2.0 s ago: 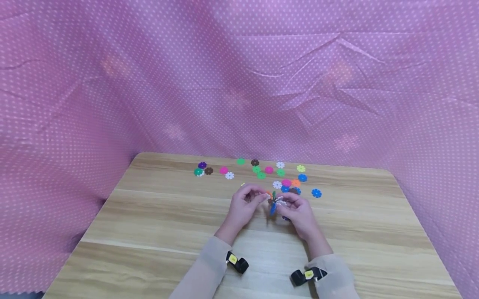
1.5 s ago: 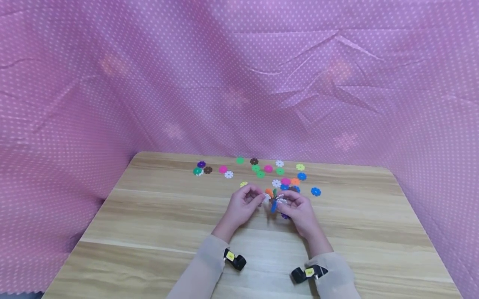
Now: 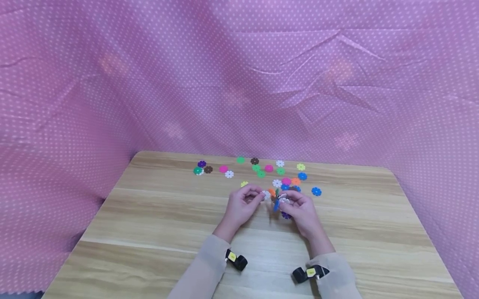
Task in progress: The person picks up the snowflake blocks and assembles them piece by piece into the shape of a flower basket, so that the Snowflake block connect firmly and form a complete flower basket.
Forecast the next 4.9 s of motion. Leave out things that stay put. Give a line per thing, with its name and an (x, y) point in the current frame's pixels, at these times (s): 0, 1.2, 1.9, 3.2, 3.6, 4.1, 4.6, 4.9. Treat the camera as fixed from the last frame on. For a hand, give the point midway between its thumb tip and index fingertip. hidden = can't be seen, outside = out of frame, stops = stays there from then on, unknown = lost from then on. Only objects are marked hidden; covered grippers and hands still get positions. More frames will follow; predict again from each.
white snowflake block: (229, 174) (229, 174) (229, 174) (231, 190) (255, 190) (267, 198) stops
left hand: (261, 194) (265, 199) (259, 195) (231, 189) (249, 190) (261, 197) (264, 199) (265, 200)

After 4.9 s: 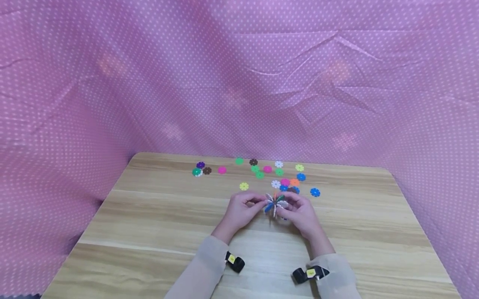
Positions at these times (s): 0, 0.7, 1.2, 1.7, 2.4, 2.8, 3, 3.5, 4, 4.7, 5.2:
multicolored snowflake block assembly: (275, 203) (277, 199) (279, 198) (274, 202) (278, 197) (278, 198) (279, 197) (278, 196) (279, 197) (290, 189) (287, 192)
yellow snowflake block: (244, 186) (244, 186) (244, 186) (244, 193) (243, 194) (252, 193) (259, 195) (266, 197) (267, 200) (282, 184) (279, 183)
blue snowflake block: hidden hidden hidden hidden hidden hidden hidden hidden hidden (279, 200) (259, 204)
left hand: (264, 201) (258, 193) (241, 185) (242, 191) (241, 193) (251, 195) (256, 195) (261, 198) (263, 200) (272, 205) (257, 202)
right hand: (273, 202) (275, 199) (277, 198) (272, 201) (276, 198) (275, 198) (275, 196) (275, 196) (274, 197) (290, 186) (284, 191)

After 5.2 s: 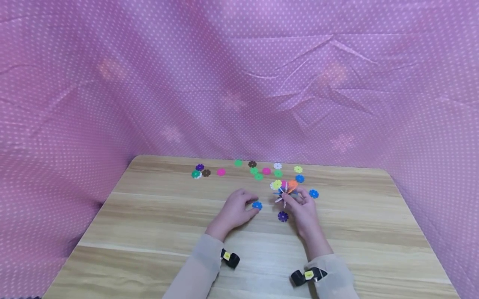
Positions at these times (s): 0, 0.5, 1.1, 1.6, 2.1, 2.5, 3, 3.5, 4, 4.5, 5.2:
yellow snowflake block: (277, 184) (273, 187) (271, 187) (269, 191) (279, 185) (284, 184) (287, 184) (285, 184) (282, 184) stops
blue snowflake block: (257, 205) (258, 191) (266, 196) (269, 199) (270, 192) (274, 188) (276, 185) (274, 186) (271, 187) stops
dark green snowflake block: (195, 174) (195, 174) (195, 174) (195, 174) (195, 174) (194, 174) (208, 172) (256, 186) (265, 192) (266, 195) (266, 196)
left hand: (255, 204) (256, 193) (260, 195) (262, 198) (215, 175) (194, 171) (208, 177) (251, 184) (261, 192) stops

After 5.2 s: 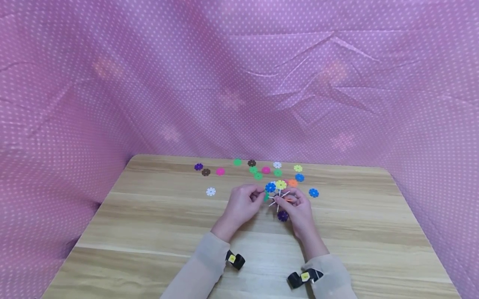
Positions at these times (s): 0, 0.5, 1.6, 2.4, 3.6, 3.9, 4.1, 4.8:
yellow snowflake block: (281, 184) (283, 185) (289, 188) stops
blue snowflake block: (270, 188) (271, 187) (279, 186) stops
dark green snowflake block: (266, 197) (268, 199) (270, 190) stops
white snowflake block: (210, 191) (210, 191) (209, 190) (252, 190) (264, 199) (264, 201) stops
left hand: (261, 193) (263, 192) (209, 190) (248, 186) (261, 198) (262, 200) (262, 200) (242, 183)

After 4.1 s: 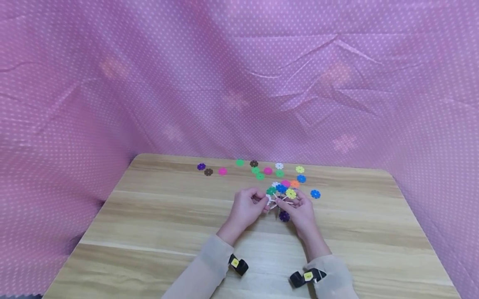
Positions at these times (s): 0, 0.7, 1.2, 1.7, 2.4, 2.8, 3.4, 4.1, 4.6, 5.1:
yellow snowflake block: (291, 194) (292, 192) (293, 193) (293, 193) (296, 200) stops
blue snowflake block: (281, 189) (283, 187) (284, 187) (284, 187) (292, 191) stops
dark green snowflake block: (271, 191) (274, 189) (274, 188) (274, 188) (284, 186) stops
white snowflake block: (268, 199) (268, 197) (269, 196) (269, 196) (275, 187) stops
purple snowflake block: (201, 167) (201, 167) (201, 167) (200, 173) (242, 187) (264, 194) (266, 195) stops
left hand: (264, 200) (244, 183) (200, 163) (200, 173) (237, 185) (259, 192) (262, 195) (264, 199) (264, 199) (236, 183)

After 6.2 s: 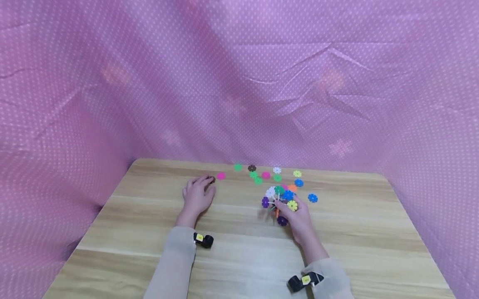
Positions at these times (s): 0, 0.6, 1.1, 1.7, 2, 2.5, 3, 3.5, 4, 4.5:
yellow snowflake block: (292, 205) (292, 205) (293, 206) (292, 209) (289, 212) (284, 217) stops
blue snowflake block: (288, 195) (288, 195) (292, 196) (293, 202) (292, 204) stops
dark green snowflake block: (279, 190) (280, 190) (286, 187) (288, 193) (287, 195) stops
purple snowflake block: (265, 202) (265, 201) (270, 193) (269, 193) (268, 195) stops
brown snowflake block: (211, 179) (209, 182) (254, 194) (263, 200) stops
left hand: (211, 183) (212, 184) (248, 194) (257, 203) stops

